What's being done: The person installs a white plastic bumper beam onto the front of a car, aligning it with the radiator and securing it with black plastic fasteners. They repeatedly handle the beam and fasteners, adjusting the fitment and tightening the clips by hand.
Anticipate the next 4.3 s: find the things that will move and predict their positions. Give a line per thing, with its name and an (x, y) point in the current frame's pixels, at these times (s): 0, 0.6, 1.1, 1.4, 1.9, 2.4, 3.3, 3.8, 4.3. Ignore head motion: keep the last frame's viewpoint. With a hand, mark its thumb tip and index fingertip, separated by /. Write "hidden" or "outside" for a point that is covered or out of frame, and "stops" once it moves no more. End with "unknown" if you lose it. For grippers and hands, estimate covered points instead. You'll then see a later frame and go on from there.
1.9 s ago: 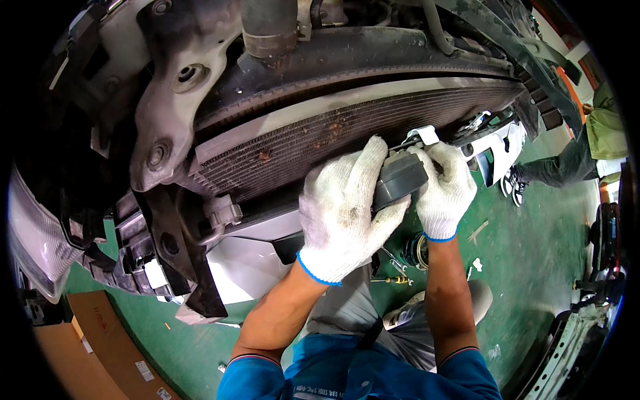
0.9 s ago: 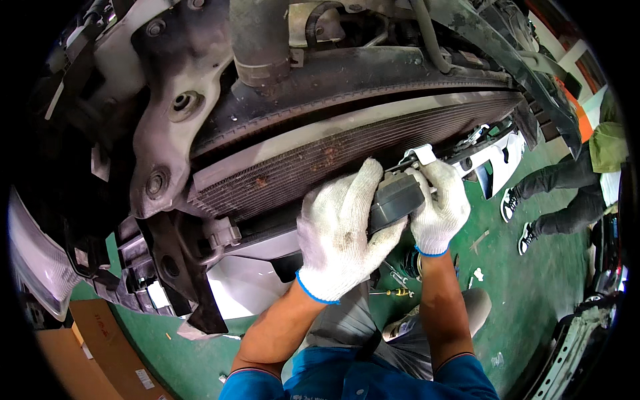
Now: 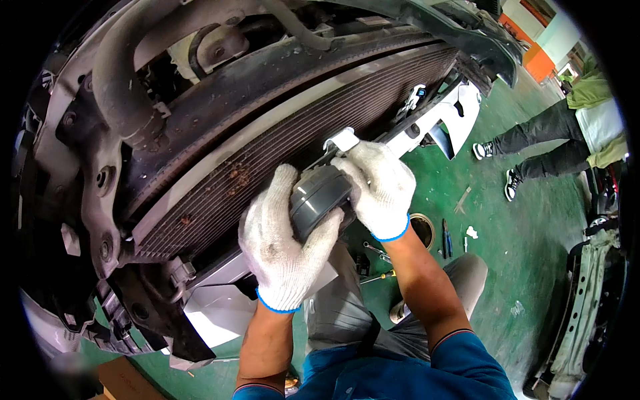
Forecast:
black snail-shaped car horn: (319, 198) (337, 194) (344, 194) (340, 195) (320, 199) (282, 203) (249, 217) (179, 205) (225, 186)
left hand: (335, 215)/(290, 168) (342, 213)/(296, 166) (346, 214)/(299, 166) (346, 214)/(297, 165) (332, 214)/(285, 167) (299, 209)/(239, 162) (258, 236)/(227, 194) (207, 227)/(141, 166) (251, 204)/(199, 154)
right hand: (339, 167)/(341, 161) (352, 158)/(361, 159) (354, 153)/(363, 159) (350, 150)/(358, 164) (345, 148)/(342, 170) (370, 205)/(361, 203) (318, 195)/(305, 188) (296, 208)/(281, 207) (325, 176)/(283, 171)

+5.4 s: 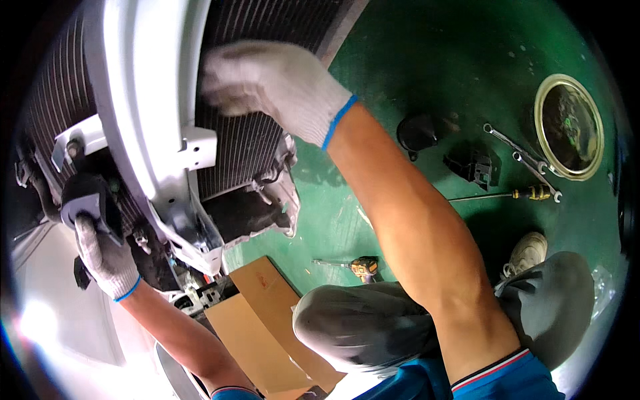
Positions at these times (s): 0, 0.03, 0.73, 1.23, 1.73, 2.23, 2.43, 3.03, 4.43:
black snail-shaped car horn: (90, 201) (88, 203) (104, 211) (128, 185) (123, 191) (138, 183) (134, 179) (119, 194) (74, 196)
left hand: (81, 226)/(81, 196) (80, 227)/(80, 198) (87, 233)/(90, 199) (112, 209)/(126, 184) (109, 215)/(122, 172) (121, 215)/(140, 188) (121, 219)/(146, 184) (119, 230)/(149, 173) (130, 218)/(150, 205)
right hand: (212, 68)/(207, 69) (206, 83)/(203, 83) (187, 135)/(173, 130) (242, 25)/(223, 36) outside (226, 51)/(222, 45) (238, 31)/(211, 53) (142, 230)/(66, 227) (87, 177)/(47, 217)

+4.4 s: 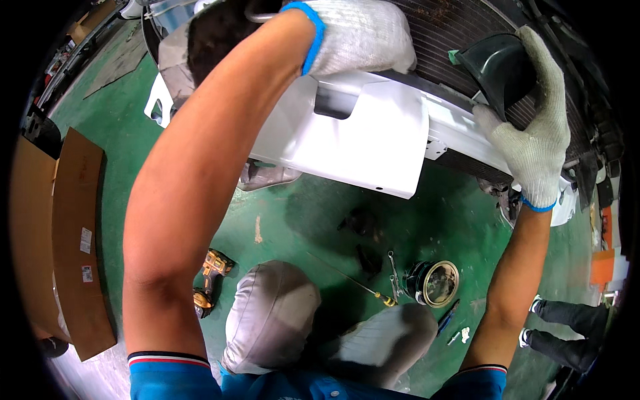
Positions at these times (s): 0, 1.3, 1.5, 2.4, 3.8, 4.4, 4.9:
black snail-shaped car horn: (497, 70) (506, 70) (510, 71) (517, 83) (504, 95) (510, 94) (529, 99)
black and blue wire connector: hidden (440, 76) (443, 75) (454, 65) hidden (452, 65) (460, 69)
left hand: (409, 64)/(387, 73) (439, 81)/(443, 63) (428, 76)/(445, 61) (439, 67)/(445, 52) (442, 88)/(437, 69) (435, 72)/(438, 54) (449, 77)/(443, 57)
right hand: (493, 100)/(523, 32) (492, 100)/(537, 39) (493, 103)/(541, 43) (498, 118)/(551, 55) (491, 123)/(531, 64) (497, 131)/(541, 63) (503, 132)/(558, 71)

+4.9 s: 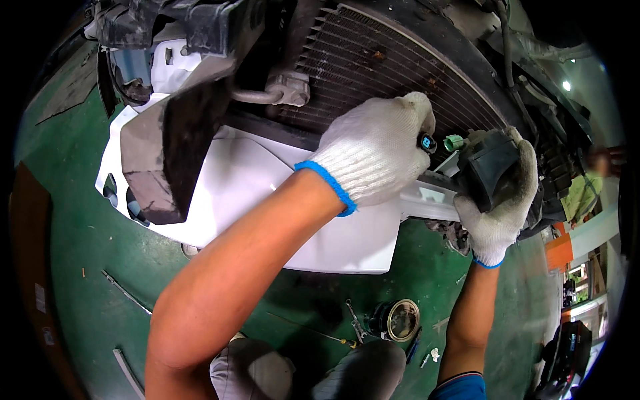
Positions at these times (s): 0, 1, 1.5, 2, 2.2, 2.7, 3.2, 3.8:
black snail-shaped car horn: (488, 165) (491, 173) (487, 172) (467, 171) (455, 173) (442, 172) (442, 168) (441, 165)
black and blue wire connector: (427, 144) (430, 150) (432, 152) (418, 148) (411, 149) hidden hidden hidden
left hand: (416, 154)/(409, 129) (424, 157)/(423, 138) (421, 157)/(423, 138) (410, 154)/(408, 138) (403, 157)/(403, 137) (398, 156)/(400, 131) (385, 152)/(383, 140) (395, 150)/(392, 137)
right hand: (461, 196)/(519, 136) (456, 205)/(535, 155) (449, 205)/(519, 144) (441, 197)/(502, 149) (436, 195)/(493, 157) (433, 197)/(478, 155) (432, 197)/(484, 148) (433, 200)/(481, 141)

